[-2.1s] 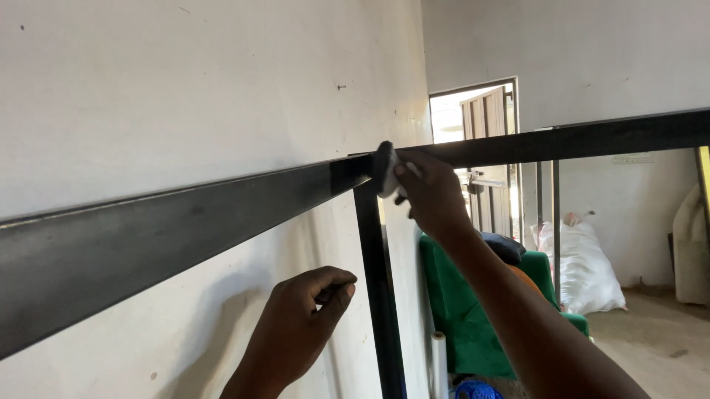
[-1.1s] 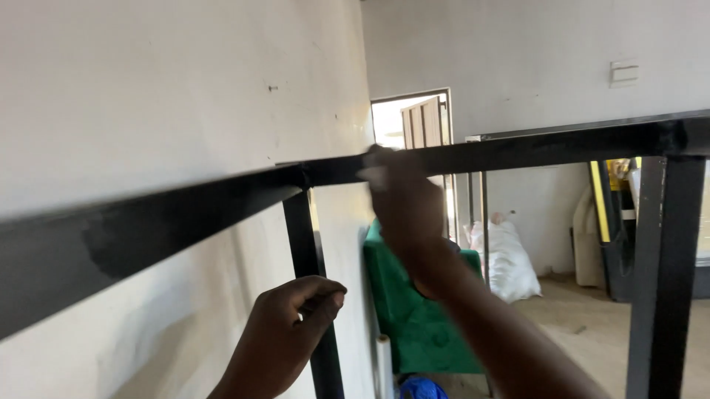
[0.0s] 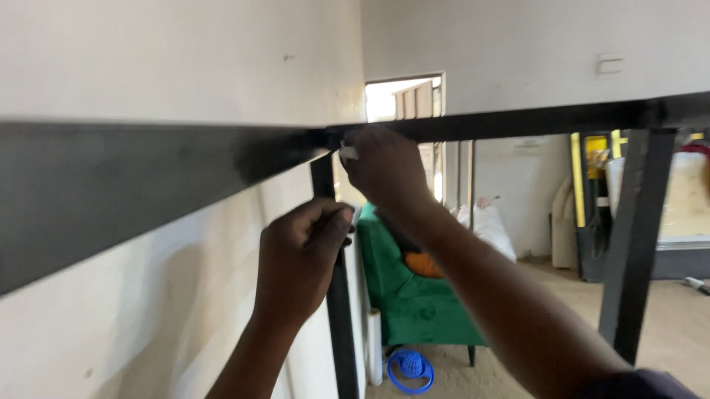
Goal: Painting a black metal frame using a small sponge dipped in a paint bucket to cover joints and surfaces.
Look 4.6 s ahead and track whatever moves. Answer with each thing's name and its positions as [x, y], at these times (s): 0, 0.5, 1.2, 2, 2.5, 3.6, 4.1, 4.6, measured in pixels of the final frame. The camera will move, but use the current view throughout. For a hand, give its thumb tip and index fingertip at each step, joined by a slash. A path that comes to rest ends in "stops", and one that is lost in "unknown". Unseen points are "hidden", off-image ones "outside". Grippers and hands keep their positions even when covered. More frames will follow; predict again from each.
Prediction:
paint-soaked black and white sponge: [347, 149] [633, 116] [617, 167] [387, 310] hidden outside outside outside
left hand: [346, 215]/[359, 212] [434, 254]/[413, 211] [484, 284]/[461, 249] [405, 371]/[414, 365] outside outside outside outside
right hand: [356, 159]/[356, 146] [630, 125]/[626, 135] [633, 163]/[624, 146] [388, 309]/[402, 312] unknown

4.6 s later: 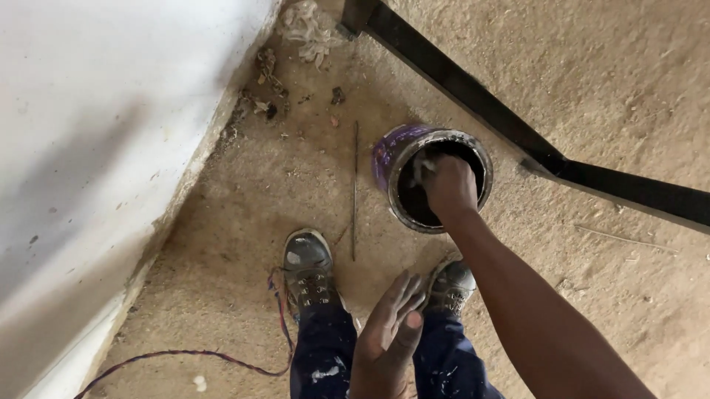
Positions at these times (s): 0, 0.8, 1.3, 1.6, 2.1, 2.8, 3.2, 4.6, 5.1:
paint-soaked black and white sponge: [420, 170] [435, 194] [432, 199] [414, 196] [418, 186] [424, 164] [423, 169] outside hidden
left hand: [414, 311]/[405, 275] [440, 311]/[430, 277] [463, 325]/[451, 287] [470, 330]/[458, 291] [440, 335]/[433, 303] [451, 290]/[442, 269] [450, 290]/[444, 269] unknown
right hand: [424, 170]/[431, 182] [438, 178]/[429, 183] [440, 181]/[430, 191] [416, 189]/[416, 192] [425, 179]/[420, 182] [422, 179]/[426, 174] [425, 170]/[422, 184] outside unknown

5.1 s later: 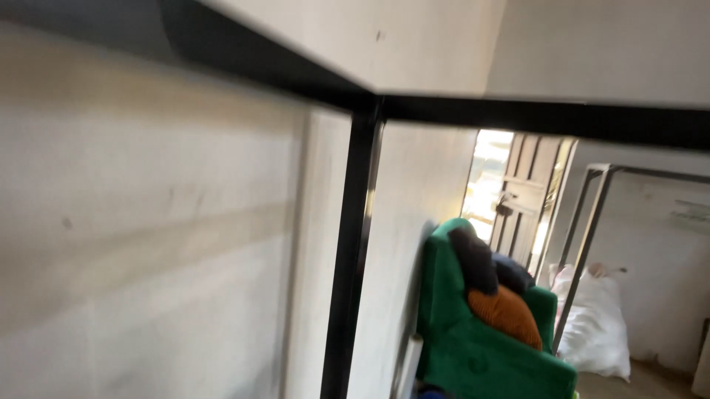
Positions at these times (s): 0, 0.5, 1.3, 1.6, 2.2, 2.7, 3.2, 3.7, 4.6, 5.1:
paint-soaked black and white sponge: outside [466, 304] [437, 116] [389, 96] [397, 87] [509, 104] outside [619, 145] [384, 72] [418, 67]

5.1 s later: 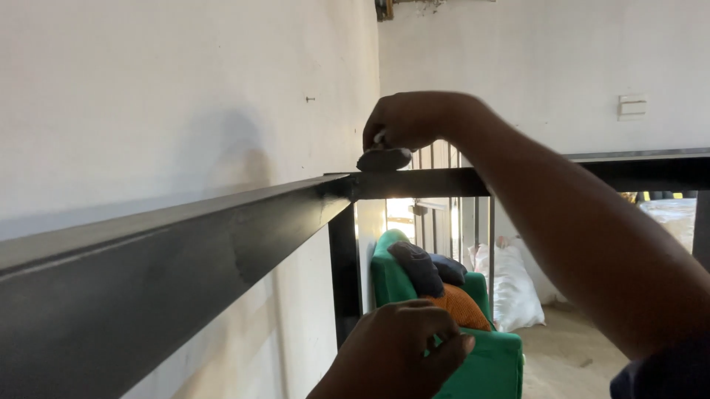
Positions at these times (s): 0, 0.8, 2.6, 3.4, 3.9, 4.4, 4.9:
paint-soaked black and white sponge: [384, 156] [377, 201] [382, 233] [643, 210] [706, 138] outside outside
left hand: [468, 338]/[449, 354] outside outside [591, 390]/[574, 339] outside/[576, 348] [584, 382]/[579, 335] outside/[621, 362]
right hand: [365, 147]/[359, 155] [386, 219]/[378, 210] [393, 233]/[381, 236] [664, 220]/[660, 221] outside [618, 143]/[621, 139] outside

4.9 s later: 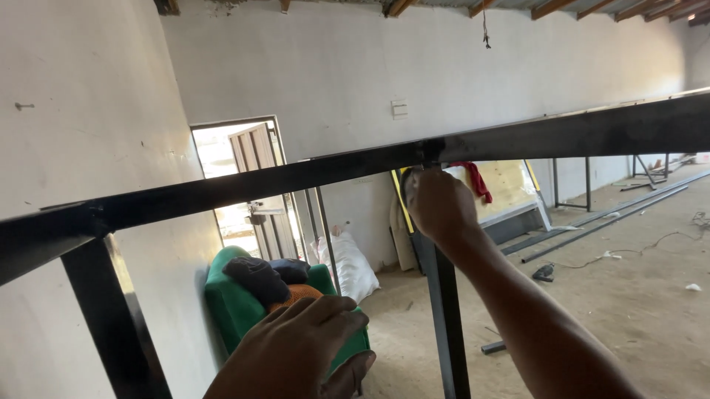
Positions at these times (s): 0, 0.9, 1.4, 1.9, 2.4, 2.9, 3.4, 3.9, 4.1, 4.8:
paint-soaked black and white sponge: [410, 185] [385, 131] [211, 171] outside outside [108, 341] outside [24, 303] [43, 316] hidden
left hand: [363, 368]/[366, 319] [327, 376]/[324, 335] [264, 385]/[261, 342] outside/[218, 373] outside outside unknown
right hand: [420, 184]/[418, 191] [370, 120]/[390, 125] [210, 159]/[225, 168] outside unknown

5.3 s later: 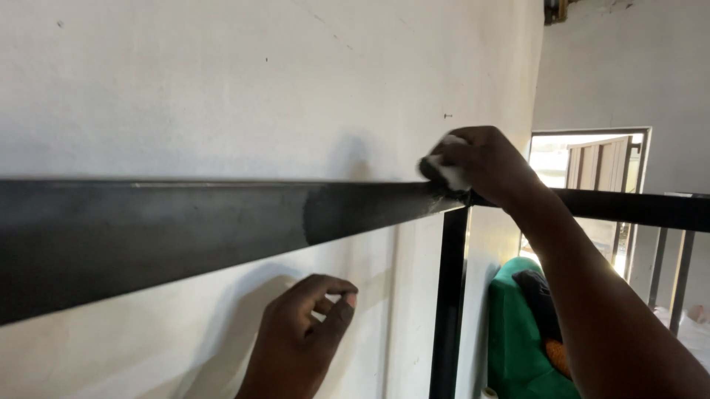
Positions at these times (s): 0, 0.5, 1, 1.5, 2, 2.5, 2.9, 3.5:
paint-soaked black and white sponge: [444, 167] [367, 265] outside outside outside outside outside outside
right hand: [438, 154]/[437, 169] [397, 298]/[399, 275] outside outside outside outside outside outside

